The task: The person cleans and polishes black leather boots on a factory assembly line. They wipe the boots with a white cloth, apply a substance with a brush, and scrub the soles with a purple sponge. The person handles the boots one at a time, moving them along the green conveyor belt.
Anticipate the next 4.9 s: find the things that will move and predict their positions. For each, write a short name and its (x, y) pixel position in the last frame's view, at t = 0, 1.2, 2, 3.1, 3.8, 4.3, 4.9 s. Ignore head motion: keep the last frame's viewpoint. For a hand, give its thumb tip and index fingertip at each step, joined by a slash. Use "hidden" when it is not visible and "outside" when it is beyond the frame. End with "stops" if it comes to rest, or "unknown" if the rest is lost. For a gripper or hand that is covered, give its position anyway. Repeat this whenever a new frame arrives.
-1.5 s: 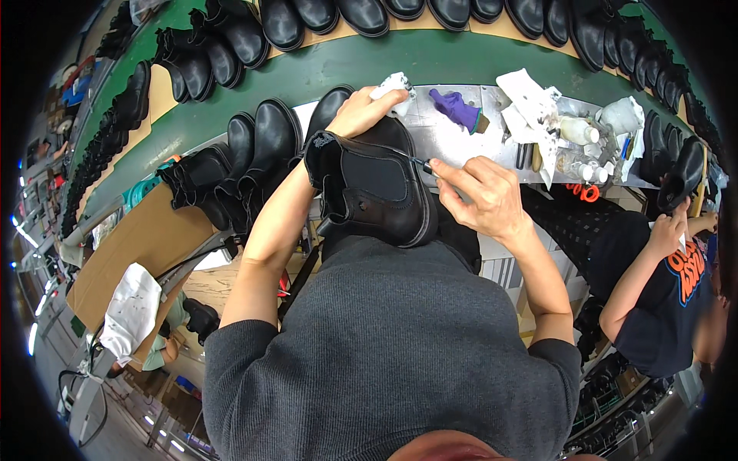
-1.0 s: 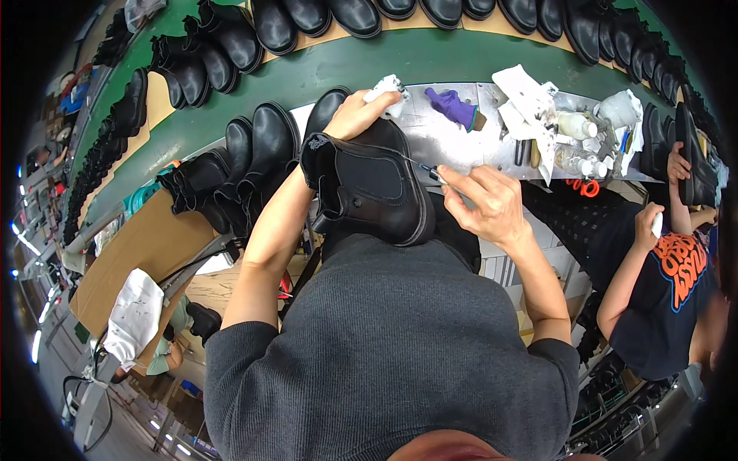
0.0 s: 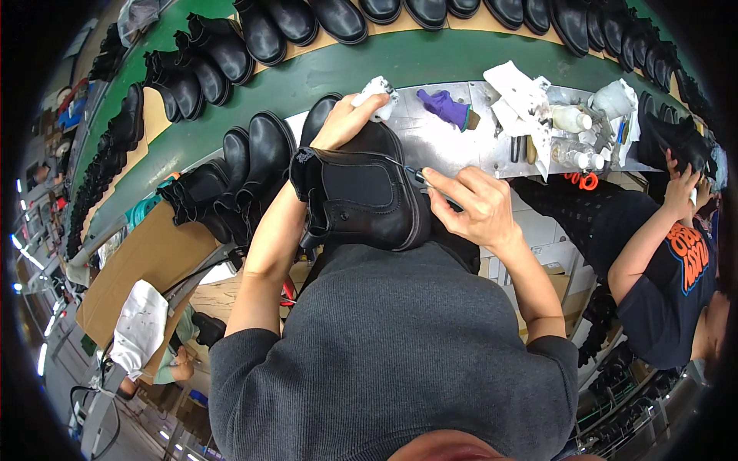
black leather ankle boot: (364, 190) (363, 188) (363, 189) (365, 186) (365, 188) (395, 166) (375, 161)
stained white cloth wad: (376, 97) (375, 96) (375, 97) (375, 97) (393, 79) (485, 65) (684, 138)
syringe-like applicator: (420, 177) (422, 177) (422, 182) (423, 179) (442, 116) (495, 122) (654, 154)
left hand: (381, 98)/(382, 112) (380, 98)/(380, 111) (379, 99)/(379, 111) (379, 98)/(380, 111) (401, 83)/(394, 100) (390, 108)/(375, 111) (382, 107)/(372, 103)
right hand: (440, 190)/(430, 170) (440, 190)/(433, 171) (443, 194)/(434, 174) (442, 192)/(434, 172) (438, 121)/(437, 101) (501, 112)/(497, 117) (646, 160)/(652, 139)

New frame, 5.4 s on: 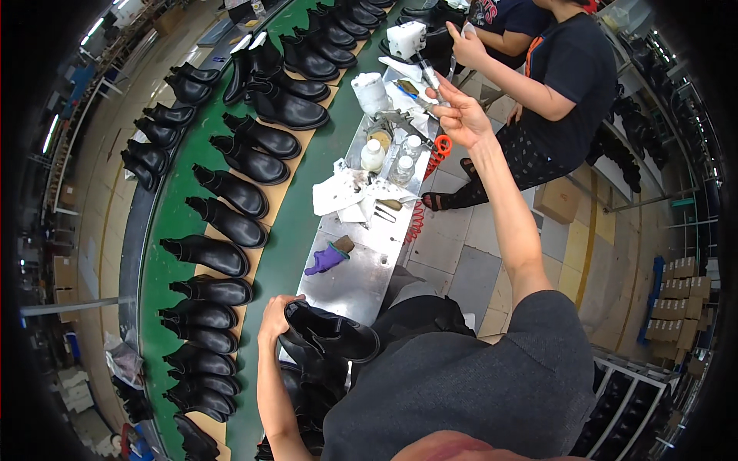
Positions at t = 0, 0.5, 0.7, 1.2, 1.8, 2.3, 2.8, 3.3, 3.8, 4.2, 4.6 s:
black leather ankle boot: (329, 332) (328, 329) (330, 321) (325, 301) (330, 302) (267, 292) (256, 295) (300, 311) (284, 311) (286, 302) (291, 298)
black leather ankle boot: (283, 347) (283, 347) (283, 347) (283, 347) (317, 360) (265, 328) (253, 325) (291, 352) stops
stained white cloth wad: (406, 39) (479, 44) (424, 62) (342, 184) (335, 206) (335, 206) (335, 206) hidden hidden hidden hidden
syringe-like applicator: (431, 78) (492, 77) (447, 84) (366, 198) (349, 239) (349, 239) hidden hidden hidden hidden hidden
purple-ended touch-up brush: hidden hidden hidden hidden hidden hidden hidden hidden hidden (327, 260) (289, 262)
left hand: (300, 312)/(303, 301) (301, 309)/(303, 301) (299, 293)/(297, 295) (279, 286)/(274, 295) (306, 356)/(304, 361) (269, 336)/(273, 322) (259, 338)/(262, 321) (269, 354)/(242, 356) (263, 300)/(250, 303) (264, 290)/(255, 293) (267, 286)/(259, 291)
right hand: (443, 88)/(430, 72) (487, 85)/(488, 71) (451, 88)/(448, 86) (377, 204)/(371, 186) (310, 284)/(320, 303) (270, 279)/(274, 299) (262, 282)/(266, 300) (301, 296)/(299, 313) (366, 222)/(367, 214) (327, 267)/(322, 266) (297, 298)/(291, 292)

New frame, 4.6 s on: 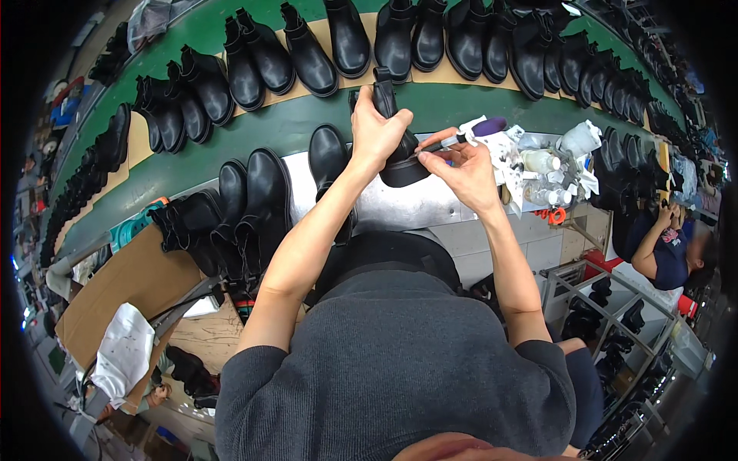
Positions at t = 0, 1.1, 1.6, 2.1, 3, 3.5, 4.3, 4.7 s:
black leather ankle boot: (398, 144) (401, 142) (379, 165) (402, 166) (413, 172) (406, 178) (342, 172) (94, 82)
black leather ankle boot: (330, 171) (330, 171) (330, 171) (325, 187) (322, 189) (317, 199) (303, 161) (70, 110)
purple-ended touch-up brush: (464, 135) (470, 121) (457, 159) hidden hidden hidden hidden hidden
left hand: (403, 112)/(387, 104) (406, 108)/(389, 99) (359, 186)/(348, 162) (328, 154)/(296, 132) (308, 129)/(307, 109) (324, 140)/(326, 129) (330, 198)/(327, 193) (93, 128)/(91, 128)
right hand: (424, 158)/(424, 148) (436, 142)/(436, 138) (454, 149)/(461, 138) (386, 140)/(392, 109) (399, 138)/(379, 128) (383, 134)/(370, 132) (382, 162)/(379, 169) (390, 180)/(388, 152)

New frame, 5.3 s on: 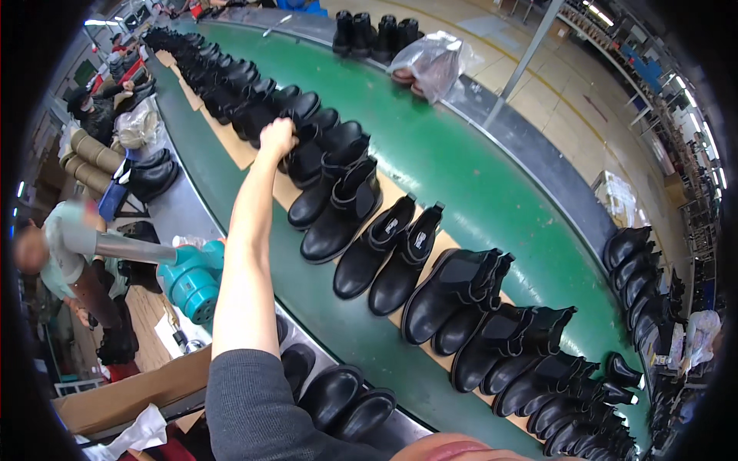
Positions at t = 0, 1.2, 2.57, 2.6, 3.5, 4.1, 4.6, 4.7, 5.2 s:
black leather ankle boot: (300, 113) hidden hidden hidden (338, 291) stops
black leather ankle boot: (278, 105) hidden hidden hidden (310, 329) stops
black leather ankle boot: (329, 150) (408, 414) (426, 404) (428, 406) (412, 398) (403, 361) (373, 407) (365, 405) (372, 411)
black leather ankle boot: (309, 138) (440, 437) (455, 422) (457, 423) (457, 447) (431, 450) (458, 449) (457, 448) outside
left hand: (295, 142)/(293, 132) outside outside/(407, 450) outside/(410, 453) (405, 451)/(421, 446) (408, 440)/(425, 437) outside outside outside

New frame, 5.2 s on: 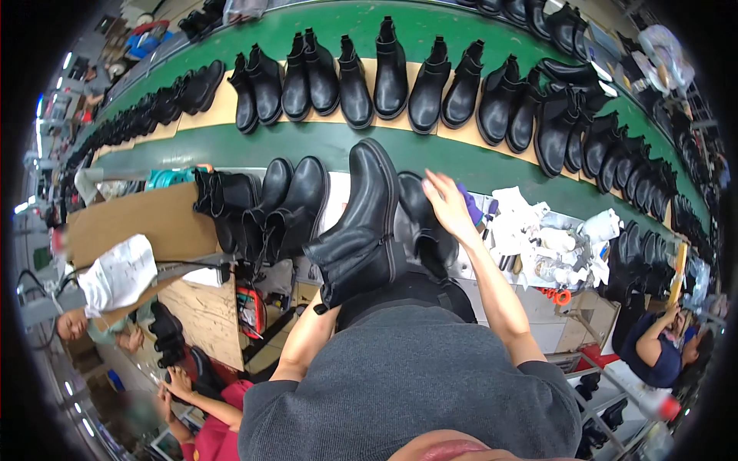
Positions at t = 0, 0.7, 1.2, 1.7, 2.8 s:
black leather ankle boot: (360, 228) (351, 198) (358, 211) (383, 181) (371, 196)
black leather ankle boot: (424, 221) (434, 216) (432, 218) (435, 198) (441, 195)
left hand: (354, 229)/(374, 225) (335, 180)/(359, 186) (354, 196)/(349, 209) (361, 169)/(386, 175) (333, 144)/(359, 150)
right hand: (424, 185)/(431, 171) (436, 234)/(448, 197) (437, 198)/(450, 213) (455, 187)/(433, 186) (474, 163)/(460, 169)

